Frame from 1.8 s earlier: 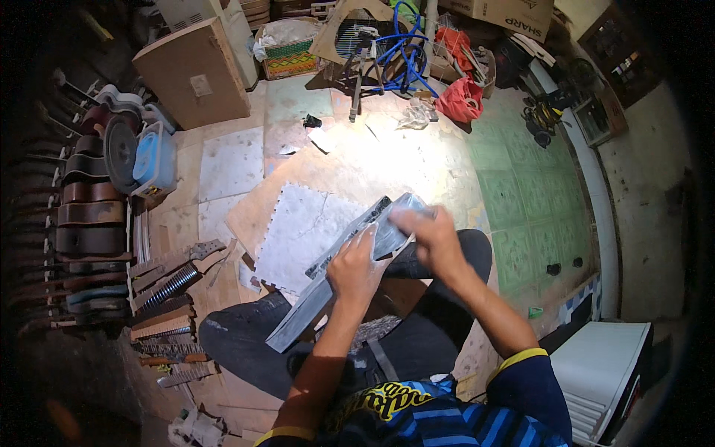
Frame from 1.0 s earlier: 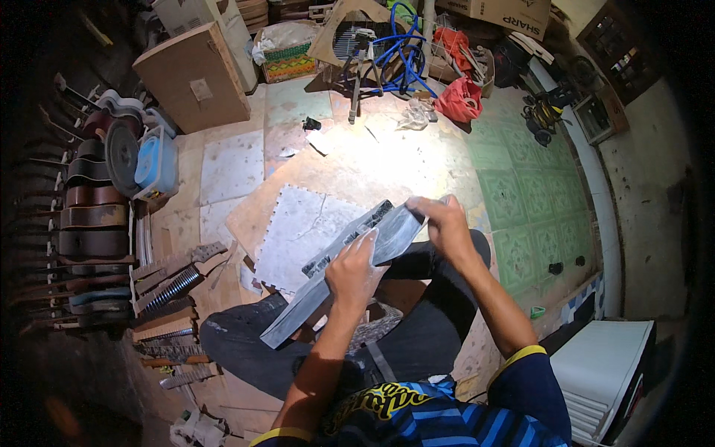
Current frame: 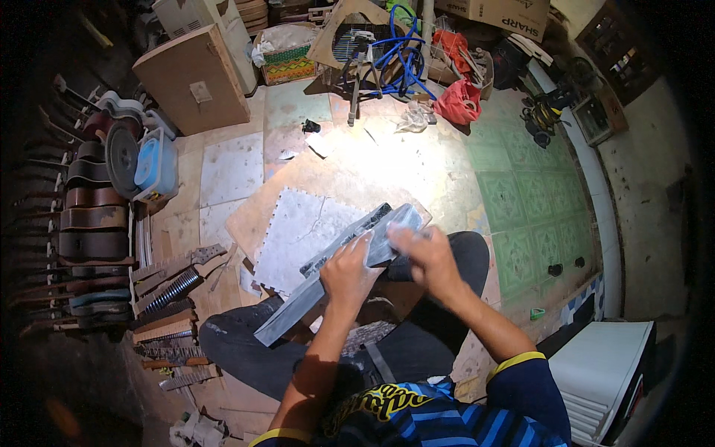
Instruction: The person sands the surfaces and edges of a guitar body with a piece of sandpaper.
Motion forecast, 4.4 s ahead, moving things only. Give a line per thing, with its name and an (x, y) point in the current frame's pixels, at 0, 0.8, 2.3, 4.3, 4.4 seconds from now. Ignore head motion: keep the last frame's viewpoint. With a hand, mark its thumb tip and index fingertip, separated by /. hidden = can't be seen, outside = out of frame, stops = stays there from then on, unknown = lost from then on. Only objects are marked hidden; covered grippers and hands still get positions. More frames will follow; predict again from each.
white piece of sandpaper: (397, 232) (412, 203) (398, 203) (371, 248) (372, 250)
left hand: (376, 265)/(368, 234) (375, 261)/(365, 230) (327, 285)/(308, 257) (337, 345)/(323, 318) (339, 344)/(325, 316)
right hand: (414, 255)/(393, 238) (419, 236)/(402, 218) (411, 236)/(392, 206) (378, 284)/(358, 262) (378, 285)/(357, 264)

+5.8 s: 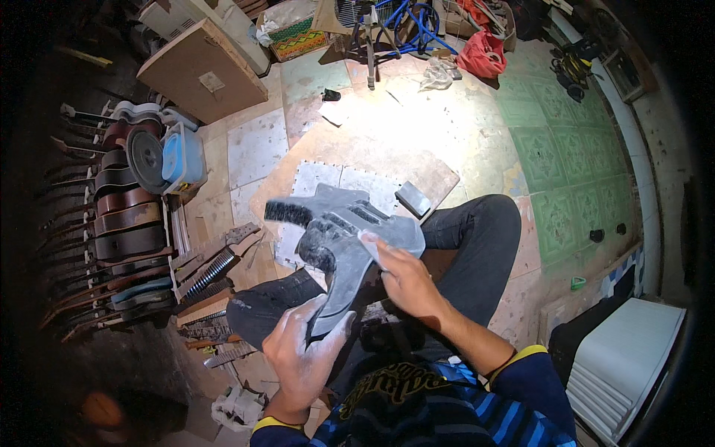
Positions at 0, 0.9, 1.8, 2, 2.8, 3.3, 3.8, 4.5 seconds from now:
dusty gray-black guitar body: (349, 238) (345, 229) (345, 231) (347, 228) (345, 223) (337, 227) (334, 227) (332, 224)
white piece of sandpaper: (369, 240) (348, 230) (343, 284) (353, 266) (348, 267) (342, 243) (340, 229) (355, 220)
left hand: (345, 323)/(318, 295) (299, 291)/(285, 274) (346, 313)/(332, 276) (349, 315)/(336, 273) (343, 295)/(334, 268) (317, 285)/(313, 264) (306, 282)/(303, 264) (263, 264)/(276, 272)
right hand: (385, 280)/(357, 249) (354, 276)/(333, 240) (378, 302)/(336, 280) (378, 297)/(336, 275) (377, 291)/(335, 265) (360, 290)/(326, 258) (355, 282)/(325, 243) (382, 246)/(369, 210)

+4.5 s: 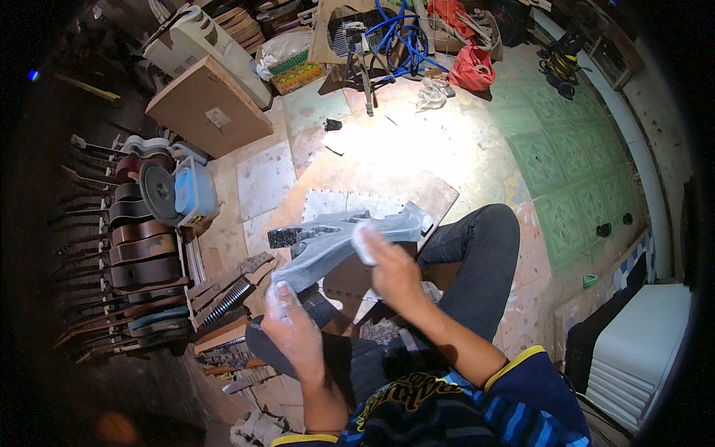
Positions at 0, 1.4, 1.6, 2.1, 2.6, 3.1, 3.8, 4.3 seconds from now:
dusty gray-black guitar body: (341, 244) (328, 245) (327, 247) (339, 247) (336, 248) (327, 253) (324, 243) (334, 240)
white piece of sandpaper: (363, 240) (328, 254) (367, 193) (342, 249) (319, 296) (351, 209) (375, 169) (335, 233)
left hand: (280, 282)/(292, 290) (288, 292)/(271, 282) (307, 292)/(277, 285) (340, 299)/(305, 286) (333, 303)/(299, 286) (325, 302)/(296, 289) (310, 294)/(282, 282) (320, 289)/(294, 264)
right hand: (390, 263)/(376, 230) (354, 266)/(324, 246) (381, 216)/(356, 192) (362, 277)/(323, 261) (356, 304)/(310, 290) (381, 216)/(354, 198) (386, 193)/(372, 165) (355, 270)/(316, 248)

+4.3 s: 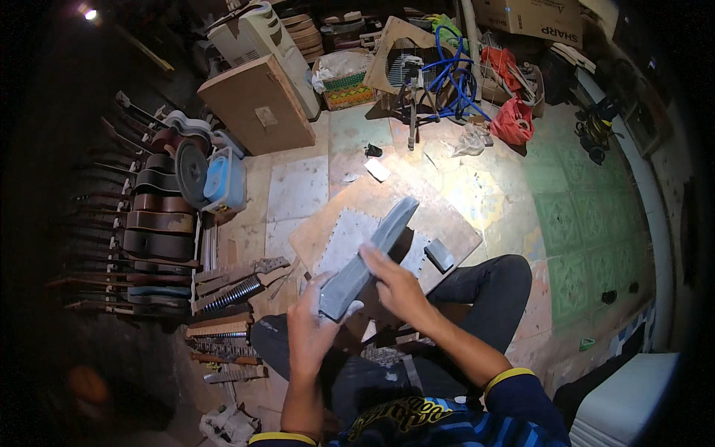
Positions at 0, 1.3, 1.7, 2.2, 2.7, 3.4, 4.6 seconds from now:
dusty gray-black guitar body: (366, 259) (373, 245) (372, 226) (364, 235) (353, 245) (350, 245) (371, 258)
white piece of sandpaper: (368, 254) (435, 217) (354, 234) (346, 254) (321, 277) (318, 282) (358, 284)
left hand: (344, 301)/(325, 273) (339, 256)/(325, 246) (328, 256)/(325, 237) (304, 278)/(311, 259) (295, 287)/(294, 268) (288, 280)/(294, 262) (391, 325)/(352, 300)
right hand: (377, 291)/(348, 263) (434, 240)/(430, 208) (368, 273)/(352, 239) (361, 291)/(335, 259) (344, 302)/(321, 279) (337, 294)/(325, 279) (397, 300)/(358, 281)

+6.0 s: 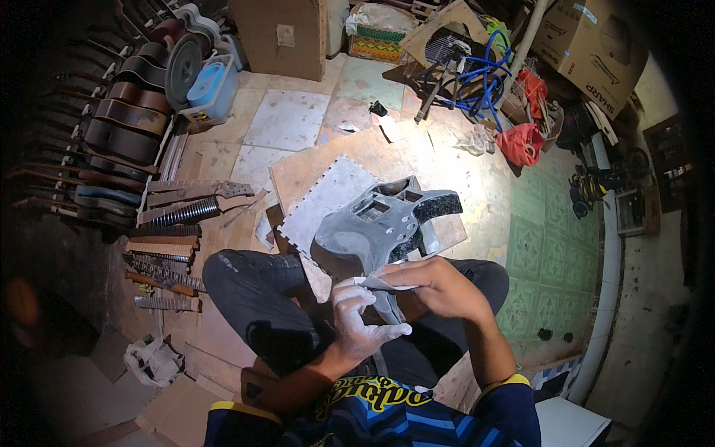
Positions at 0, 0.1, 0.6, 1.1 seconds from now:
white piece of sandpaper: (383, 282) (391, 257) (386, 312) (387, 296)
right hand: (418, 280)/(387, 267) (420, 272)/(390, 253) (415, 299)/(380, 288) (411, 308)/(373, 289)

